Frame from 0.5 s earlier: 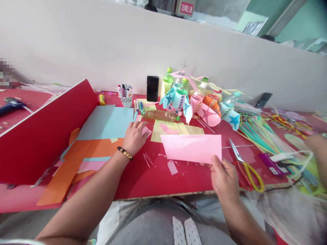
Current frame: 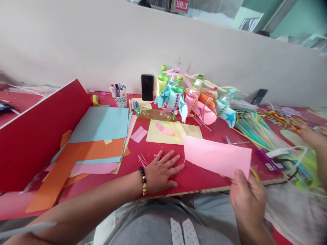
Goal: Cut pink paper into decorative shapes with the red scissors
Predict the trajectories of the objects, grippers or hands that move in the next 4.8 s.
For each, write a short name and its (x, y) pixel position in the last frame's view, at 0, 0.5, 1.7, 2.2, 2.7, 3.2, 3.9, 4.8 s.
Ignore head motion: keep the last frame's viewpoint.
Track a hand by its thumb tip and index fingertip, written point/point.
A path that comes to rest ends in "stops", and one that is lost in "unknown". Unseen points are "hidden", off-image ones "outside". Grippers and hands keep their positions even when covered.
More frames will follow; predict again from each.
large pink paper sheet: (199, 154) (211, 162) (169, 157) stops
small pink rectangular offcut: (140, 163) (127, 164) (151, 199) (151, 199) (151, 199) (151, 199) (151, 199) hidden
left hand: (179, 186)/(186, 166) (127, 166)/(131, 149) (161, 175)/(164, 174) (161, 176)/(162, 175) (162, 177)/(163, 177) (161, 174)/(160, 176) (161, 172)/(159, 174) (161, 171)/(159, 174)

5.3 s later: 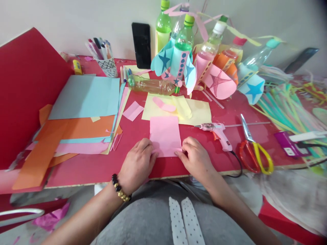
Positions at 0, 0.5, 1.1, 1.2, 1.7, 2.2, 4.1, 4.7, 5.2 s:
large pink paper sheet: (165, 137) (165, 137) (165, 135) (165, 134) (165, 136) (161, 140) (155, 133) (153, 133) (155, 136)
red and yellow scissors: (252, 145) (252, 145) (252, 145) (252, 145) (252, 145) (252, 145) hidden (205, 185) (202, 181)
left hand: (156, 152)/(155, 155) (153, 151)/(155, 146) (167, 170)/(174, 157) (167, 170)/(174, 157) (150, 169)/(159, 156) (145, 166)/(150, 159) (159, 111)/(160, 111) (157, 112)/(159, 113) (161, 118)/(161, 118)
right hand: (178, 150)/(182, 156) (177, 151)/(183, 156) (175, 166)/(172, 149) (171, 174)/(170, 153) (176, 176)/(176, 153) (201, 172)/(202, 155) unknown

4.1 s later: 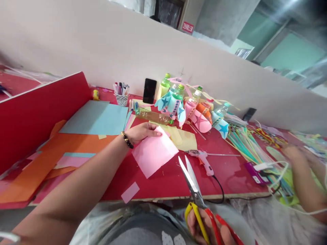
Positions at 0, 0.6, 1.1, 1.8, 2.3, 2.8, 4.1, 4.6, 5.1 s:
large pink paper sheet: (155, 152) (154, 153) (155, 155) (155, 155) (155, 155) (156, 156) (158, 158) (157, 160) (156, 163)
red and yellow scissors: hidden (194, 195) (192, 189) (191, 190) (189, 188) (188, 187) (185, 183) (184, 178) (183, 177)
left hand: (162, 135)/(162, 136) (161, 136)/(161, 137) (163, 140)/(162, 141) (162, 139)/(159, 140) (162, 139)/(157, 140) (163, 141)/(160, 141) (164, 145)/(164, 144) (164, 145)/(165, 144) (165, 148)/(165, 148)

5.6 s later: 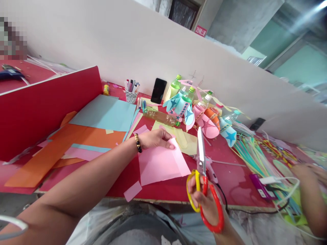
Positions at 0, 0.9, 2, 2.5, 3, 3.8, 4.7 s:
large pink paper sheet: (162, 163) (162, 152) (168, 156) (168, 154) (167, 168) (162, 134) (171, 148)
red and yellow scissors: (202, 170) (205, 137) (205, 134) (201, 136) (182, 138) (162, 156) (175, 165)
left hand: (175, 150)/(170, 150) (170, 134)/(165, 131) (171, 137)/(167, 137) (165, 136)/(161, 137) (163, 147)/(160, 148) (151, 121)/(149, 120) (163, 134)/(159, 135)
right hand: (197, 190)/(193, 187) (194, 141)/(200, 141) (185, 145)/(191, 143) (183, 146)/(189, 142) (174, 153)/(177, 150) (171, 161)/(167, 151) (184, 146)/(184, 140)

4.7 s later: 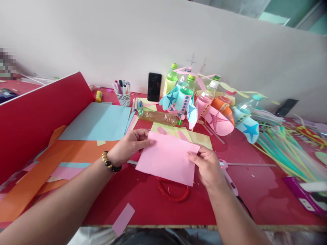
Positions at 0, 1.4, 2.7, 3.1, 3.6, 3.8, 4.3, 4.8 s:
large pink paper sheet: (168, 158) (166, 172) (163, 170) (163, 168) (163, 170) (160, 174) (162, 169) (166, 164)
left hand: (156, 142)/(152, 143) (162, 157)/(157, 155) (161, 154)/(156, 158) (160, 152)/(152, 157) (159, 155)/(155, 159) (164, 161)/(163, 161) (156, 155)/(152, 157) (149, 145)/(144, 150)
right hand: (186, 154)/(185, 146) (174, 165)/(172, 163) (175, 164)/(180, 166) (179, 157)/(184, 165) (177, 159)/(186, 168) (172, 162)/(179, 170) (178, 159)/(182, 167) (182, 155)/(186, 163)

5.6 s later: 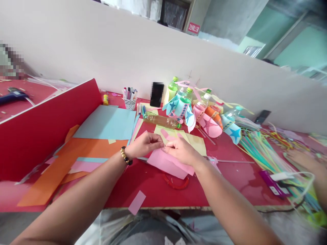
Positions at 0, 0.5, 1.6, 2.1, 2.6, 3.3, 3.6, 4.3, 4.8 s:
large pink paper sheet: (170, 163) (163, 158) (152, 131) (152, 130) (153, 129) (158, 133) (158, 133) (160, 135) (163, 138)
red and yellow scissors: (171, 180) (171, 180) (165, 167) (173, 173) (184, 181) (184, 173) (184, 173) (183, 175) (182, 172)
left hand: (164, 144)/(161, 149) (156, 134)/(152, 138) (158, 131)/(157, 127) (157, 130)/(156, 125) (158, 130)/(157, 126) (163, 136)/(164, 132) (163, 136)/(163, 132) (165, 140)/(167, 135) (168, 143)/(169, 138)
right hand: (163, 148)/(176, 155) (181, 160)/(184, 169) (187, 180)/(175, 170) unknown

